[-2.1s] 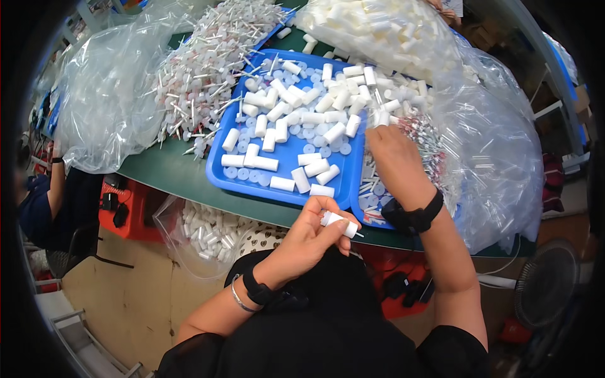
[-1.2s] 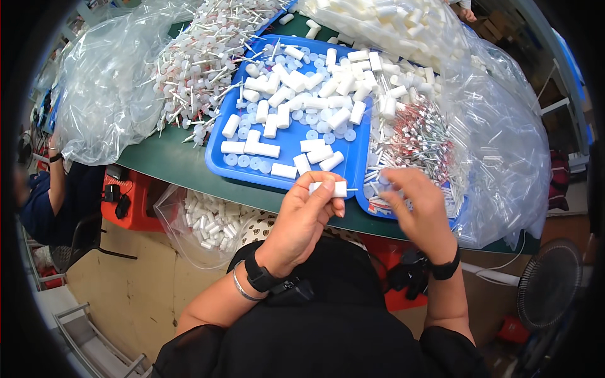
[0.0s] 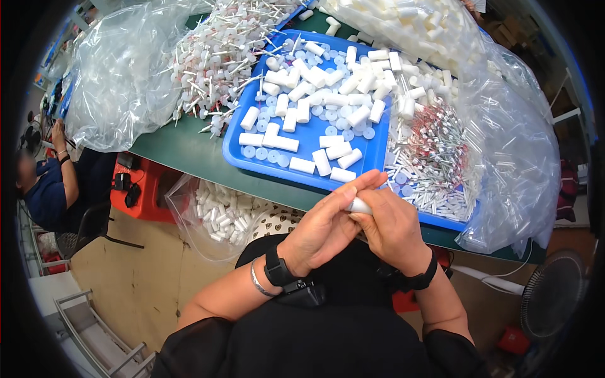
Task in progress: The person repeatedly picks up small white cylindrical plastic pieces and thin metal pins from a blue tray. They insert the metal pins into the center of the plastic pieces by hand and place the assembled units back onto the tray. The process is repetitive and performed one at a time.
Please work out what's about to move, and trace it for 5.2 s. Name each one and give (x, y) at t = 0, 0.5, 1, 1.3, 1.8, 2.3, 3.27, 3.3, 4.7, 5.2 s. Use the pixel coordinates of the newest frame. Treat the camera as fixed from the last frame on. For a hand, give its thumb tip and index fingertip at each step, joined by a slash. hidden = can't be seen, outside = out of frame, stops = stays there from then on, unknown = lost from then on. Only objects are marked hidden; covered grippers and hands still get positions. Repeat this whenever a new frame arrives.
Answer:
white plastic cylinder with pin: (357, 205) (355, 202) (353, 202) (348, 212) (239, 226) hidden hidden hidden hidden hidden
translucent plastic disc: hidden hidden hidden hidden hidden hidden (358, 180) (358, 182) (370, 193) (374, 192)
thin metal pin with red wire: hidden hidden hidden hidden hidden hidden (392, 177) (391, 178) (380, 194) (384, 202)
left hand: (352, 187)/(377, 175) (338, 175)/(369, 171) (326, 175)/(362, 167) (335, 194)/(360, 183) (218, 189)/(235, 215) (307, 152)/(308, 140) (348, 168)/(364, 169) (347, 171)/(363, 172) (361, 190)/(375, 188) (364, 188)/(374, 187)
right hand: (355, 212)/(360, 194) (349, 207)/(358, 188) (349, 209)/(352, 198) (357, 195)/(336, 215) (356, 194)/(359, 183) (408, 148)/(411, 143) (406, 190)/(407, 181) (404, 191)/(406, 182) (386, 203)/(387, 200) (393, 202)/(384, 205)

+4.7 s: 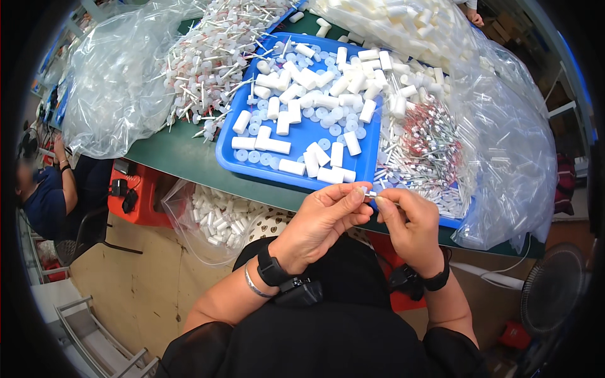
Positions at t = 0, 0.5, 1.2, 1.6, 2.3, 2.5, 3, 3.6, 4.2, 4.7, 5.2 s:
translucent plastic disc: (362, 193) (366, 192) (349, 180) (347, 176) (343, 167) (341, 165) (345, 169) (338, 172) (335, 173) (352, 209) hidden
thin metal pin with red wire: (372, 194) (377, 202) (365, 190) (365, 180) (367, 168) (358, 169) (363, 173) (355, 179) (350, 187) (358, 224) hidden
white plastic cylinder: hidden hidden hidden hidden hidden hidden hidden hidden (351, 165) (371, 195) (362, 214)
left hand: (353, 191)/(368, 188) (356, 188)/(367, 187) (341, 172)/(353, 177) (338, 169)/(350, 172) (339, 162)/(348, 160) (334, 160)/(344, 160) (337, 163)/(346, 164) (329, 169)/(340, 164) (325, 168)/(339, 159) (354, 213)/(356, 201) (349, 195)/(359, 191)
right hand: (378, 203)/(379, 199) (386, 201)/(377, 204) (389, 180)/(388, 175) (392, 180)/(385, 171) (404, 175)/(403, 171) (394, 183)/(394, 175) (394, 186)/(394, 176) (366, 168)/(364, 166) (360, 173)/(350, 162) (371, 201)/(363, 185) (372, 207)/(363, 204)

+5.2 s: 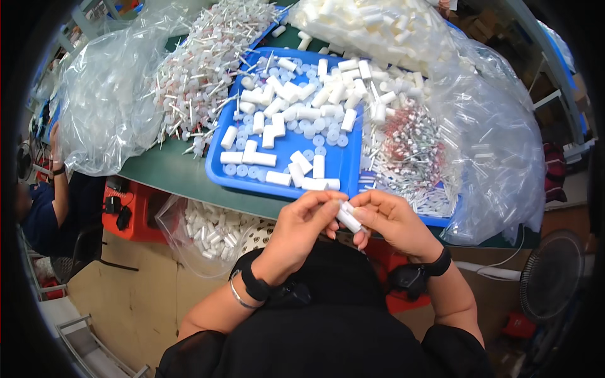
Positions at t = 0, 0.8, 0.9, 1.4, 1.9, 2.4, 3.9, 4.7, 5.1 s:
white plastic cylinder: (348, 219) (327, 207) (323, 206) (324, 197) (325, 198) (341, 222) (329, 209) (300, 223) hidden
left hand: (334, 202)/(343, 197) (326, 201)/(337, 203) (324, 200)/(335, 202) (324, 189)/(332, 188) (325, 191)/(334, 189) (351, 225)/(359, 193) (303, 190)/(339, 176) (283, 197)/(302, 213) (221, 206)/(218, 193)
right hand: (356, 212)/(348, 209) (375, 138)/(369, 125) (376, 146)/(370, 129) (349, 213)/(352, 194) (354, 212)/(355, 195) (346, 226)/(341, 212) (327, 220)/(328, 202) (299, 237)/(299, 215) (386, 189)/(391, 185)

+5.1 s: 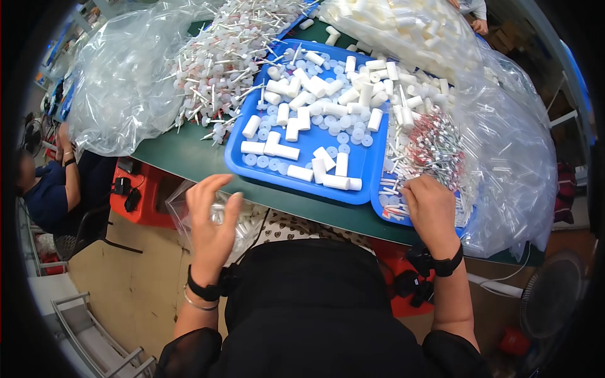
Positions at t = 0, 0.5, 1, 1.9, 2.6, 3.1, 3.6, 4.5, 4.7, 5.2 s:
translucent plastic disc: hidden hidden (350, 183) (353, 194) (358, 197) (366, 201) (365, 198) (349, 173) (349, 172) (365, 185)
thin metal pin with red wire: hidden hidden (388, 196) (377, 210) (381, 204) (375, 205) (372, 203) (367, 179) (366, 178) (373, 188)
left hand: (238, 196)/(236, 183) (315, 169)/(314, 163) (339, 169)/(353, 170) (344, 181)/(360, 182) (351, 188)/(362, 184) (358, 193)/(367, 188) (355, 191)/(366, 190) (340, 167)/(353, 168) (341, 167)/(353, 166) (359, 185)/(366, 177)
right hand: (406, 192)/(411, 188) (415, 191)/(420, 185) (396, 205)/(400, 202) (387, 218)/(391, 213) (390, 210)/(394, 210) (384, 212)/(388, 213) (387, 203)/(387, 200) (393, 192)/(397, 187) (394, 193)/(399, 188) (380, 192)/(374, 197)

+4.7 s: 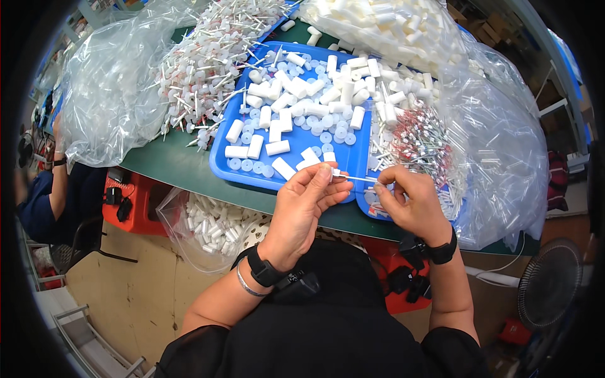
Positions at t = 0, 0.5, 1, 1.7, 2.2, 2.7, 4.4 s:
translucent plastic disc: (332, 172) (350, 184) (320, 175) hidden hidden hidden hidden
thin metal pin with red wire: (350, 177) (357, 187) (338, 190) (346, 177) hidden hidden hidden
white plastic cylinder: hidden hidden hidden (353, 148) (360, 168) hidden (340, 214)
left hand: (324, 167)/(336, 166) (343, 184)/(350, 176) (310, 170)/(328, 168) (324, 162)/(342, 158) (345, 175)/(351, 167) (366, 209)/(367, 204) (341, 204)/(348, 207)
right hand: (379, 190)/(383, 185) (365, 190)/(359, 196) (361, 128)/(355, 120) (362, 155)/(356, 145) (361, 169)/(354, 169) (378, 189)/(371, 194) (383, 140)/(377, 127)

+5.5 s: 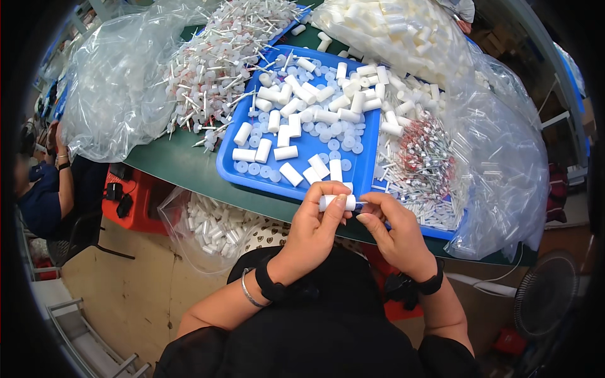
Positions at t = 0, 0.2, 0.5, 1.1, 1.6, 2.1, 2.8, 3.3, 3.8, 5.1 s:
white plastic cylinder: (339, 202) (339, 205) (340, 204) (350, 225) (352, 223) (349, 215) (345, 214) (345, 215) (281, 240) hidden
left hand: (342, 199)/(347, 193) (342, 204)/(344, 195) (344, 204)/(346, 196) (361, 223)/(375, 197) (343, 205)/(370, 194) (337, 194)/(363, 188) (320, 196)/(354, 186) (320, 185)/(352, 183) (265, 202)/(287, 222) (396, 192)/(394, 187)
right hand: (360, 221)/(364, 202) (361, 220)/(366, 201) (360, 220)/(366, 202) (350, 235)/(354, 218) (346, 231)/(351, 211) (342, 225)/(349, 201) (341, 225)/(345, 207) (355, 205)/(336, 223) (313, 253)/(317, 232) (420, 199)/(425, 196)

